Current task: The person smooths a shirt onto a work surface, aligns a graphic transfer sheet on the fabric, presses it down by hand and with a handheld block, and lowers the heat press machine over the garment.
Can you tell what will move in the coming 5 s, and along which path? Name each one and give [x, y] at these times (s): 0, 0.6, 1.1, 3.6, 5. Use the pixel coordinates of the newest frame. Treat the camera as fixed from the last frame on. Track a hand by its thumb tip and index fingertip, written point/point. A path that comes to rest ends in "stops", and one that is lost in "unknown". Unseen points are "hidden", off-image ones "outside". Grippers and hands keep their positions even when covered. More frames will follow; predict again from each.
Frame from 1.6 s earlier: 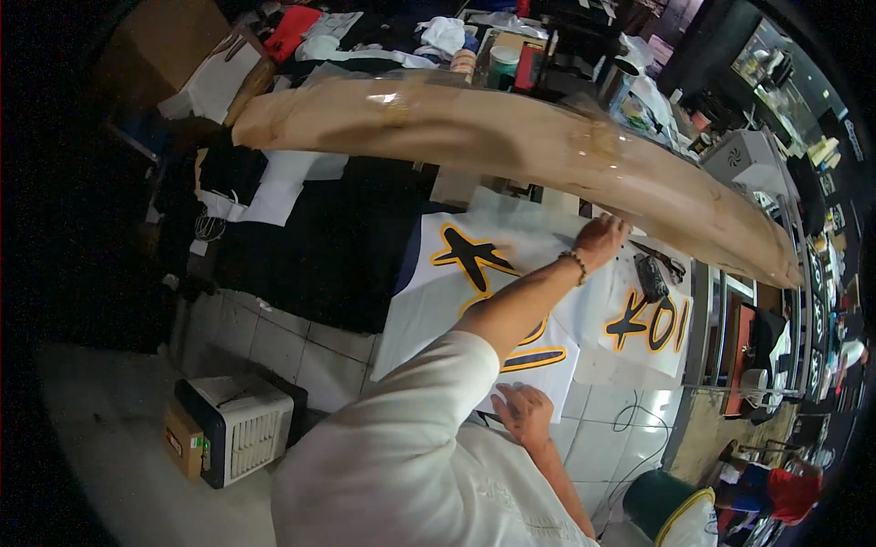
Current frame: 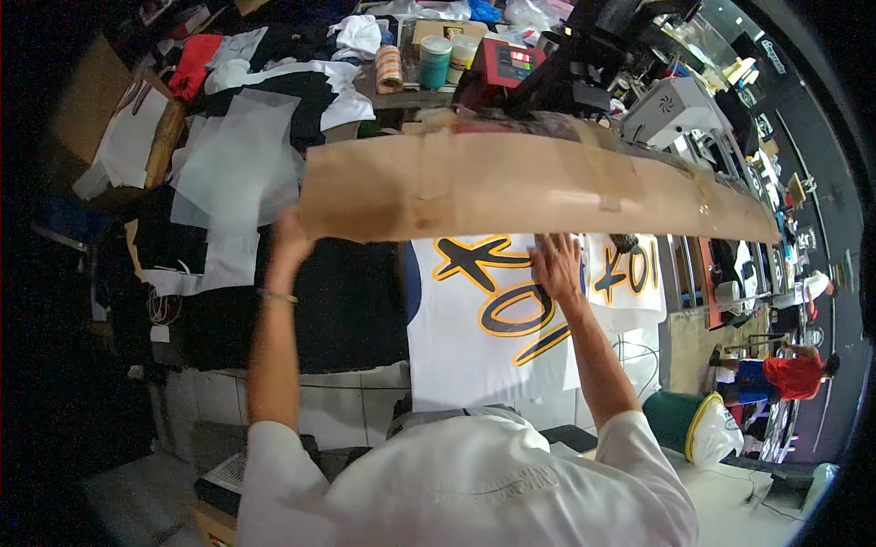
heat press upper platen with lever handle: [527, 178] [527, 178] [527, 178] [531, 327] [495, 299]
left hand: [311, 210]/[304, 203] [382, 228]/[378, 226] [391, 226]/[373, 202] [557, 455]/[553, 441] [505, 264]/[469, 250]
right hand: [529, 248]/[537, 223] [526, 218]/[531, 213] [487, 245]/[491, 214] [607, 414]/[614, 403] [489, 451]/[503, 414]

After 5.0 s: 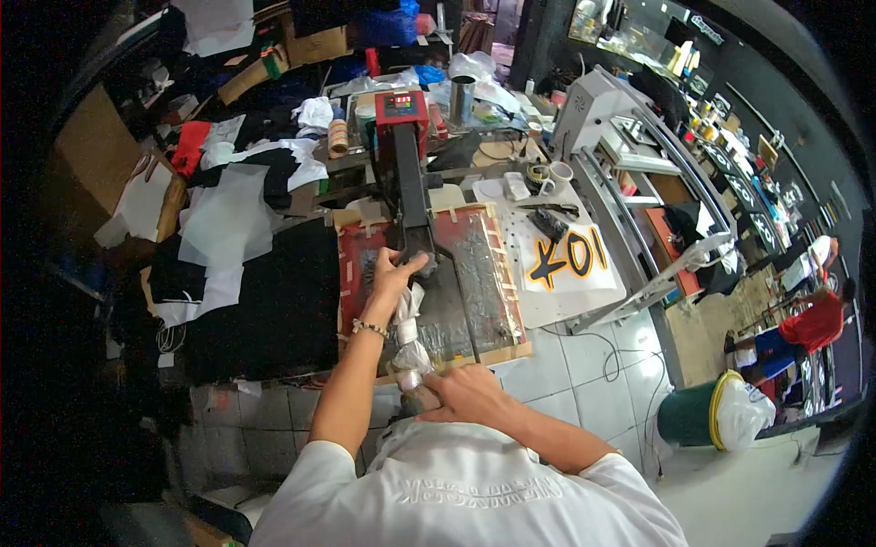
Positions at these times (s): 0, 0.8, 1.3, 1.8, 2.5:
heat press upper platen with lever handle: [430, 287] [433, 284] hidden hidden [413, 160]
left hand: [427, 253]/[404, 250] [409, 231]/[400, 234] [387, 329]/[387, 318] [426, 306]/[405, 274] [343, 231]/[321, 216]

